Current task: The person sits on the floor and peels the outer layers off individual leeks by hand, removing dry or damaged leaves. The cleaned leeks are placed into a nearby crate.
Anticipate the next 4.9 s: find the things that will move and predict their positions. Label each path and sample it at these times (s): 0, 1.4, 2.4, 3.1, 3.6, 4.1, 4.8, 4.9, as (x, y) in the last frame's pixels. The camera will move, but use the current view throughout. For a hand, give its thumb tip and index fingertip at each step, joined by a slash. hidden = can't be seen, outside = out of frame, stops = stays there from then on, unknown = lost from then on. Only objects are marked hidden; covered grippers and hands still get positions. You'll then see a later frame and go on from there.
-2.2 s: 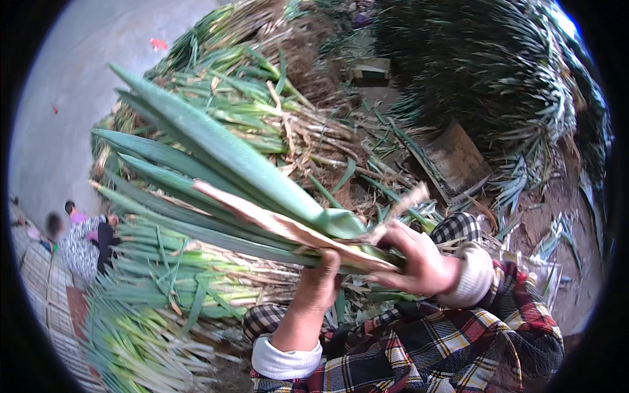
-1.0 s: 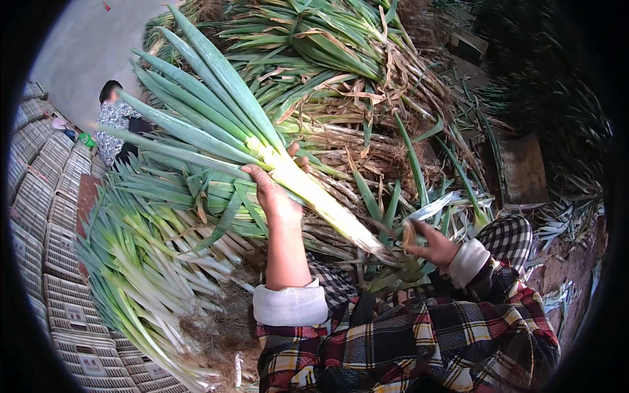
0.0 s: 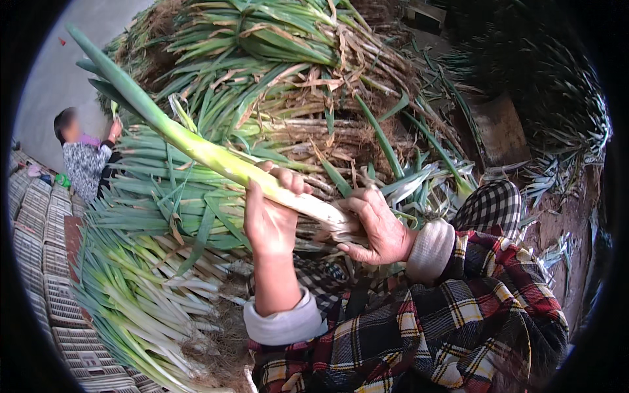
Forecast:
large leek with fanned green leaves: (221, 162) (274, 123) (277, 102) (221, 182) (185, 197) (209, 179) (123, 238) (93, 280)
left hand: (245, 185)/(267, 163) (316, 161)/(306, 164) (332, 152)/(321, 149) (222, 162)/(231, 182) (203, 168)/(214, 184) (232, 165)/(243, 175) (119, 227)/(124, 229) (94, 272)/(97, 271)
right hand: (345, 243)/(346, 200) (334, 143)/(333, 111) (376, 84)/(364, 85) (505, 202)/(498, 216) (494, 203)/(500, 181) (341, 231)/(340, 214) (383, 260)/(380, 247) (382, 261)/(377, 249)

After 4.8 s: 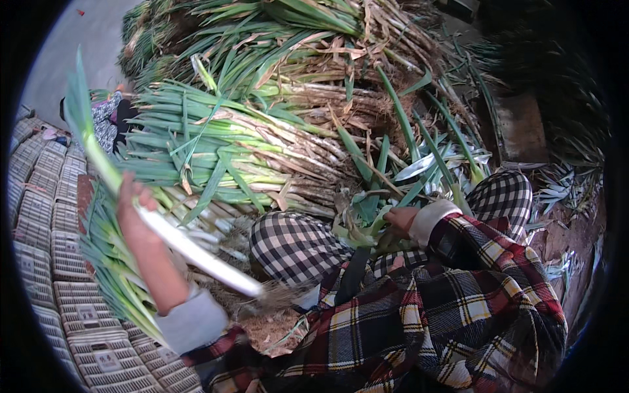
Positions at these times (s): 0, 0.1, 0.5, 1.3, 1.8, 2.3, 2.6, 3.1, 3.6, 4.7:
large leek with fanned green leaves: (128, 192) (97, 236) hidden hidden hidden hidden hidden hidden hidden hidden
thick leek with crumpled outer leaves: hidden hidden hidden (249, 162) (237, 166) (264, 178) (363, 150) (388, 47) (373, 118) (308, 108)
left hand: (124, 181)/(130, 184) (99, 227)/(102, 227) (148, 218)/(138, 211) (243, 182)/(242, 174) (307, 204)/(302, 199) (332, 181)/(330, 180) (369, 171)/(377, 167) (351, 60)/(385, 43) (272, 128)/(346, 87) (245, 100)/(293, 48)
right hand: (386, 234)/(384, 221) (385, 236)/(381, 223) (356, 248)/(337, 234) (326, 224)/(325, 217) (337, 222)/(334, 208) (413, 190)/(402, 183) (499, 158)/(494, 172) (512, 164)/(497, 151) (475, 176)/(470, 184) (519, 152)/(522, 112)

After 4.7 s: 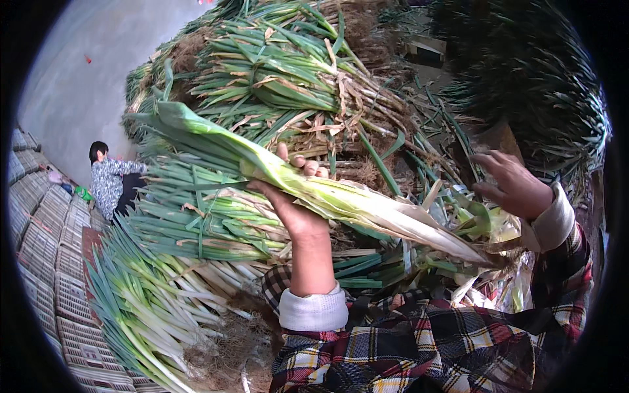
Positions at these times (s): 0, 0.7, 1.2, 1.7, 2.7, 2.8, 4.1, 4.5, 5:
thick leek with crumpled outer leaves: (300, 187) (317, 225) (350, 196) (377, 185) (328, 228) (315, 238) (336, 205) (345, 209) (349, 192)
left hand: (251, 185)/(282, 145) (405, 222)/(404, 214) (306, 202)/(324, 203) (362, 230)/(368, 225) (354, 182)/(374, 189) (410, 210)/(407, 215) (311, 205)/(320, 185) (321, 207)/(327, 191) (423, 278)/(431, 268)
right hand: (478, 193)/(480, 156) (441, 236)/(443, 233) (441, 213)/(446, 206) (446, 199)/(442, 202) (433, 238)/(424, 247) (426, 237)/(416, 249) (443, 235)/(446, 230) (442, 234)/(443, 230) (439, 221)/(429, 237)

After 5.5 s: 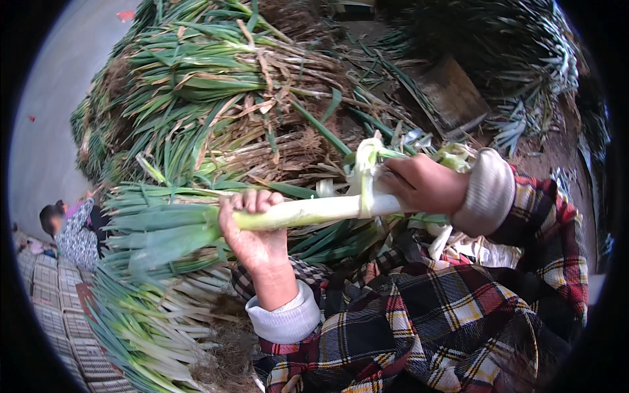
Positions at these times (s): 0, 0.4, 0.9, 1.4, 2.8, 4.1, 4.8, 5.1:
thick leek with crumpled outer leaves: (280, 214) (276, 215) (243, 182) (216, 157) (256, 145) (226, 197) (220, 199) (237, 157)
small thin leek: hidden hidden hidden hidden hidden (383, 103) (377, 117) (377, 117)
left hand: (219, 200)/(238, 206) (192, 210)/(208, 225) (166, 140)/(177, 151) (134, 169)/(146, 172) (135, 154)/(152, 164) (179, 194)/(197, 176) (189, 193)/(194, 177) (260, 182)/(270, 180)
right hand: (383, 185)/(394, 183) (394, 122)/(382, 133) (447, 142)/(430, 149) (560, 99)/(557, 89) (457, 184)/(452, 161) (396, 151)/(396, 138) (322, 241)/(316, 235) (317, 197)/(316, 215)

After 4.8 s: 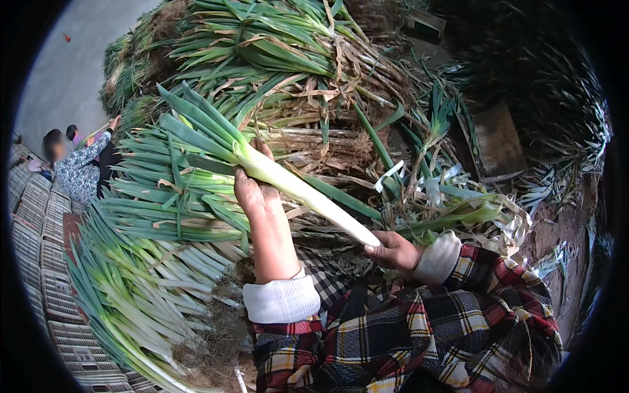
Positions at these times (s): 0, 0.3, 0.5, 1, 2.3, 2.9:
thick leek with crumpled outer leaves: (270, 174) (309, 137) (387, 109) (357, 133) hidden hidden
small thin leek: (428, 145) (428, 145) (428, 145) (428, 145) (434, 142) (441, 138)
left hand: (234, 157)/(245, 142) (318, 170)/(325, 171) (364, 248)/(356, 251) (393, 167)/(396, 170) (315, 203)/(313, 192) (349, 224)/(343, 213)
right hand: (366, 248)/(356, 240) (383, 205)/(372, 221) (417, 166)/(403, 191) (425, 229)/(423, 255) (403, 190)/(408, 189) (425, 166)/(421, 173)

